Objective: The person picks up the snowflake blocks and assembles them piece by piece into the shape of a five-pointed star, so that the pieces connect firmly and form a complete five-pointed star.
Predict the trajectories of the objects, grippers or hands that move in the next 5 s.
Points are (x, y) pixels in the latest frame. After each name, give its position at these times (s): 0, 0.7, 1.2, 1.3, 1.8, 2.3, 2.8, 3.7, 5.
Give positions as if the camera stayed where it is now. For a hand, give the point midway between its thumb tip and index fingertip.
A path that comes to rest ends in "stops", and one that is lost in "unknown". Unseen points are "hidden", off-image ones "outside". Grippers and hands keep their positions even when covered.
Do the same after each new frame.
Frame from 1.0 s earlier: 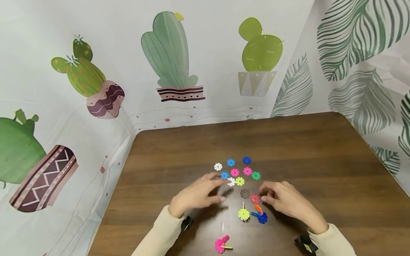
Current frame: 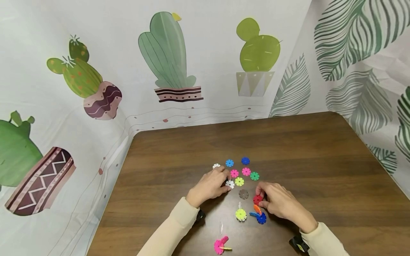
white snowflake block: (230, 184) (230, 176) (233, 180) (233, 180) (244, 186) (241, 180) (230, 176) (231, 179) (239, 183)
red snowflake block: (258, 199) (254, 173) (246, 177) (246, 177) (255, 184) (251, 177) (236, 172) (235, 172) (245, 176)
brown snowflake block: (243, 194) (243, 194) (243, 194) (243, 194) (243, 194) (243, 194) (243, 194) (246, 177) (250, 183)
left hand: (231, 185) (233, 181) (234, 184) (234, 184) (246, 189) (242, 184) (233, 180) (233, 182) (241, 187)
right hand: (259, 202) (254, 178) (247, 183) (246, 184) (260, 188) (250, 181) (243, 195) (247, 181) (251, 187)

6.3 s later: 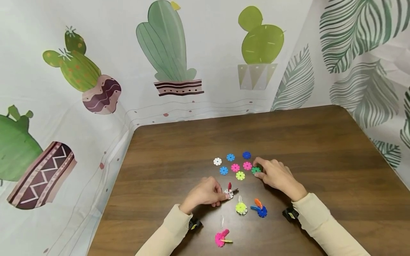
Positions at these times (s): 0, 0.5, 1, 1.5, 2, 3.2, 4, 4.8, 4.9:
pink and yellow snowflake cluster: (222, 238) (229, 234) (240, 228) stops
white and lime snowflake cluster: (241, 207) (241, 207) (242, 194) (246, 185) stops
light blue snowflake block: (224, 171) (224, 171) (224, 171) (224, 171) (222, 174) (239, 181) (240, 184) (232, 169) (231, 167)
green snowflake block: (256, 171) (256, 171) (256, 171) (256, 171) (259, 174) (245, 172) (246, 176) (236, 161) (235, 159)
left hand: (226, 203) (223, 231) (232, 195) (227, 172) (225, 176) (239, 183) (239, 184) (233, 168) (231, 166)
right hand: (255, 172) (255, 172) (255, 172) (255, 174) (259, 176) (245, 177) (248, 180) (254, 159) (253, 162)

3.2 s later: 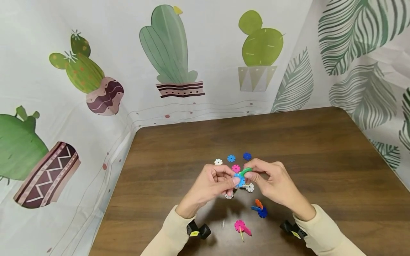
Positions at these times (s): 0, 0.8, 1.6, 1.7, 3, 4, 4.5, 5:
light blue snowflake block: (240, 181) (240, 183) (232, 169) (231, 167) stops
green snowflake block: (245, 171) (246, 176) (237, 161) (236, 159) stops
pink snowflake block: (248, 166) (248, 166) (248, 166) (248, 166) (240, 163) stops
left hand: (239, 183) (239, 184) (233, 168) (232, 166) stops
right hand: (245, 177) (248, 180) (255, 160) (254, 162) (242, 167) (245, 166) (242, 166) (239, 164)

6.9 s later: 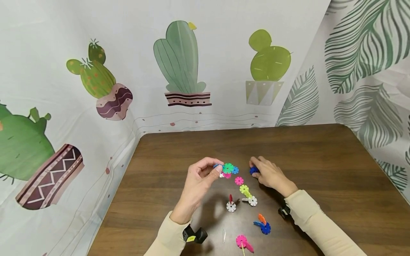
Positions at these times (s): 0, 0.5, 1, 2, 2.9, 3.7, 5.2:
white and lime snowflake cluster: (250, 198) (250, 198) (250, 198) (250, 198) (250, 198) (250, 198) (256, 177)
light blue snowflake block: (217, 166) (217, 168) (218, 167) (223, 178) (226, 189) (221, 173) (216, 176)
green snowflake block: (228, 169) (229, 170) (227, 168) (234, 176) (236, 189) (230, 173) (224, 175)
pink snowflake block: (227, 175) (227, 177) (226, 174) (236, 183) (238, 196) (231, 180) hidden
dark blue snowflake block: (254, 170) (255, 172) (257, 168) (248, 171) (239, 180) (232, 169) (231, 172)
left hand: (223, 167) (225, 169) (224, 166) (232, 178) (236, 188) (232, 173) (233, 175)
right hand: (253, 172) (253, 174) (254, 172) (249, 178) (243, 191) (245, 194) (245, 177)

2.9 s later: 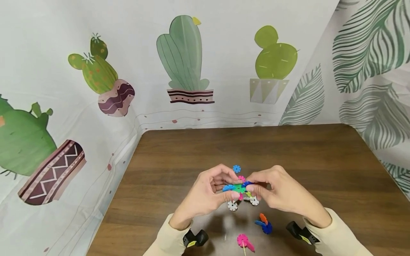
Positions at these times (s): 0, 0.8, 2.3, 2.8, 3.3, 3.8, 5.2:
white and lime snowflake cluster: (252, 199) (252, 199) (259, 176) (258, 175) (256, 173) (254, 172) (249, 178)
light blue snowflake block: (229, 188) (224, 172) (219, 175) (219, 178) (220, 180) (217, 180) (219, 183)
green snowflake block: (239, 189) (233, 172) (227, 175) (227, 178) stops
pink snowflake block: (241, 196) (234, 180) hidden (224, 182) hidden hidden hidden
dark blue snowflake block: (247, 185) (241, 171) (236, 172) (237, 177) (237, 178) (234, 176) (238, 182)
left hand: (239, 188) (235, 173) (236, 175) (237, 179) (239, 181) (237, 178) (239, 181)
right hand: (247, 192) (247, 193) (248, 177) (251, 181) (253, 176) (255, 171) (247, 178)

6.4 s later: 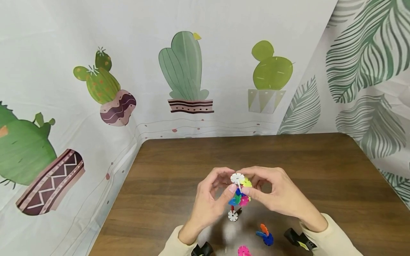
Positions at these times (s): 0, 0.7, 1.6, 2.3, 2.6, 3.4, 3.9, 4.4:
white and lime snowflake cluster: (241, 181) (237, 185) (223, 174) (223, 175) (223, 175) (227, 179) stops
light blue snowflake block: (233, 202) (242, 206) (227, 196) (227, 196) (227, 197) (234, 202) stops
green snowflake block: (237, 199) (244, 204) (230, 192) (229, 192) (230, 193) (235, 199) stops
pink snowflake block: (244, 201) (250, 204) (235, 193) (235, 193) (235, 194) (242, 201) stops
dark blue snowflake block: (240, 192) hidden (232, 184) (231, 184) (231, 185) (237, 192) stops
lime snowflake block: (246, 198) (246, 198) (246, 198) (246, 197) (248, 196) (247, 182) stops
left hand: (236, 181) (242, 188) (228, 177) (228, 177) (228, 176) (232, 181) stops
right hand: (241, 185) (245, 191) (250, 190) (247, 199) (249, 196) (248, 185) (246, 188) (245, 189)

